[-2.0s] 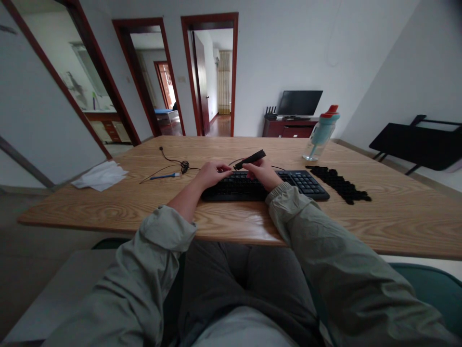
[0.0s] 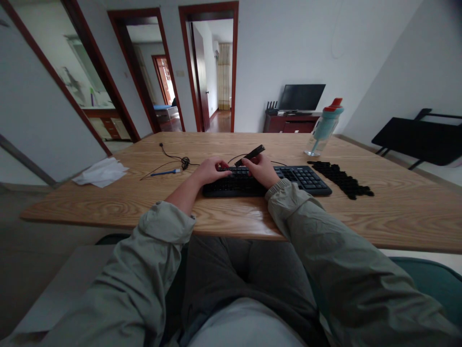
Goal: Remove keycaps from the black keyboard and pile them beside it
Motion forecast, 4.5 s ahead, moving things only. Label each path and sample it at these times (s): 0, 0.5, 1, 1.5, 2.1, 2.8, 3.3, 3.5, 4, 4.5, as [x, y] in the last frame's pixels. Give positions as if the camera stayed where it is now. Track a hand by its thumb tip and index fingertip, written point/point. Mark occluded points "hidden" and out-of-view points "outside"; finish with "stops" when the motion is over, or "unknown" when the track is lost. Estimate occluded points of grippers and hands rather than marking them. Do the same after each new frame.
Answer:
black-handled keycap puller: [250, 155] [249, 155] [250, 155] [248, 156] [236, 166] [236, 174] [237, 173] [237, 172] [237, 172] [237, 166]
left hand: [231, 173]/[228, 170] [231, 175]/[229, 165] [230, 171]/[230, 167] [231, 169]/[231, 167] [232, 168]/[227, 155] [233, 169]/[230, 158] [232, 170]/[232, 161] [232, 172]/[233, 162] [233, 174]/[233, 165] [232, 168]/[229, 155]
right hand: [241, 160]/[243, 163] [240, 160]/[240, 162] [241, 158]/[243, 162] [242, 156]/[249, 164] [236, 165]/[237, 166] [234, 171]/[233, 171] [235, 170]/[234, 171] [236, 169]/[235, 172] [235, 167]/[235, 172] [239, 164]/[235, 165]

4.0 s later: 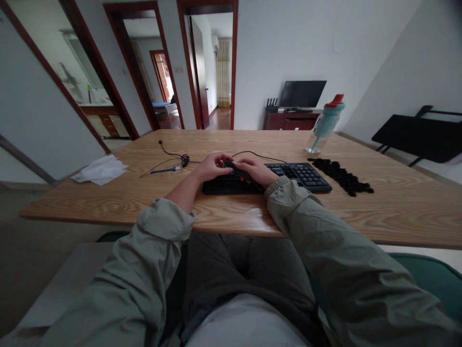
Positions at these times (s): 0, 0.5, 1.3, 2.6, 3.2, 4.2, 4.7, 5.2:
black-handled keycap puller: [237, 170] [237, 163] [233, 162] [254, 148] [250, 154] [251, 165] [239, 187] [241, 178]
left hand: [233, 171]/[233, 162] [232, 165]/[229, 152] [230, 166]/[228, 147] [232, 165]/[235, 161] [226, 164]/[227, 161] [230, 176]/[229, 174] [229, 175]/[228, 174] [226, 174]/[231, 172]
right hand: [235, 164]/[234, 169] [239, 161]/[235, 162] [231, 170]/[228, 161] [248, 150]/[258, 147] [242, 157]/[248, 155] [242, 173]/[246, 166] [235, 188]/[233, 182] [234, 180]/[234, 176]

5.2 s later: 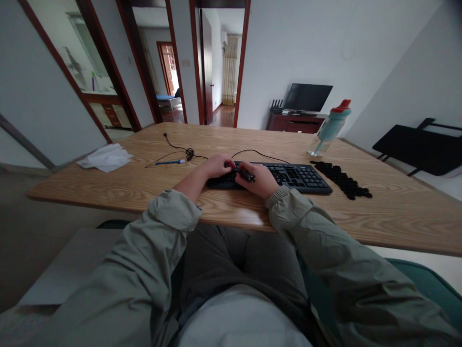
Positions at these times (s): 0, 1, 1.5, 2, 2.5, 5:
black-handled keycap puller: [245, 174] [247, 152] [248, 151] [244, 151] [242, 150] [259, 150]
left hand: [230, 170]/[235, 169] [229, 171]/[235, 170] [232, 174]/[236, 170] [233, 173]/[232, 170] [233, 172]/[234, 170] [228, 164]/[228, 163]
right hand: [238, 176]/[238, 173] [234, 164]/[241, 165] [234, 164]/[238, 163] [230, 164]/[234, 166] [236, 170]/[235, 170] [240, 142]/[235, 149]

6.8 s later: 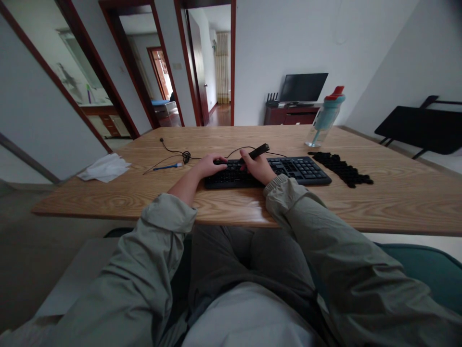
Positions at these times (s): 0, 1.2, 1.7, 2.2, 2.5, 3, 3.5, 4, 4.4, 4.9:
black-handled keycap puller: [255, 153] [251, 154] [250, 154] [249, 152] [248, 152] [248, 153] [243, 164] [238, 161] [239, 152] [239, 149]
right hand: [241, 150]/[242, 165] [237, 152]/[238, 163] [235, 153]/[237, 159] [235, 153]/[237, 160] [234, 154]/[236, 159] [235, 154]/[236, 159] [231, 165]/[236, 165] [228, 166]/[236, 168] [228, 160]/[234, 166] [230, 158]/[235, 164]

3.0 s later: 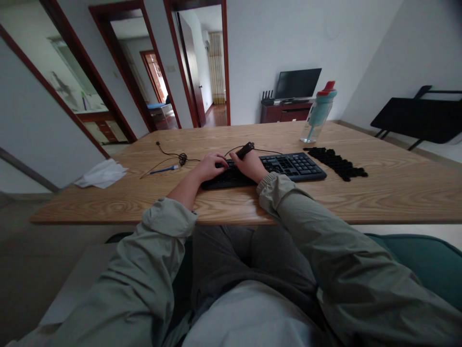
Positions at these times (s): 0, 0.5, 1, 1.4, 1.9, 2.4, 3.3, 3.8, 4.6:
black-handled keycap puller: [243, 151] [239, 162] [233, 161] [234, 151] [233, 149] [233, 147] [231, 148] [231, 147] [230, 143]
right hand: [230, 154]/[232, 158] [226, 164]/[231, 165] [224, 166]/[232, 167] [224, 160]/[230, 165] [225, 158]/[230, 164] [224, 157]/[228, 163] [231, 167]/[230, 168] [232, 167]/[229, 167] [219, 145]/[220, 150]

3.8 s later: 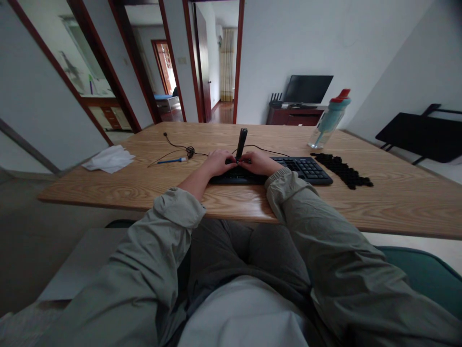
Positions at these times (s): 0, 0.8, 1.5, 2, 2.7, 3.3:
black-handled keycap puller: [240, 145] [240, 140] [242, 142] [260, 145] [423, 160] [428, 171]
black keycap: hidden hidden hidden hidden [366, 179] [374, 185]
left hand: [237, 165]/[236, 163] [235, 166]/[235, 164] [221, 152]/[224, 155] [225, 155]/[226, 159] [221, 155]/[222, 158] [219, 153]/[219, 157]
right hand: [240, 164]/[236, 164] [230, 141]/[230, 147] [235, 143]/[234, 151] [252, 141]/[251, 148] [396, 153]/[397, 162] [407, 165]/[408, 175]

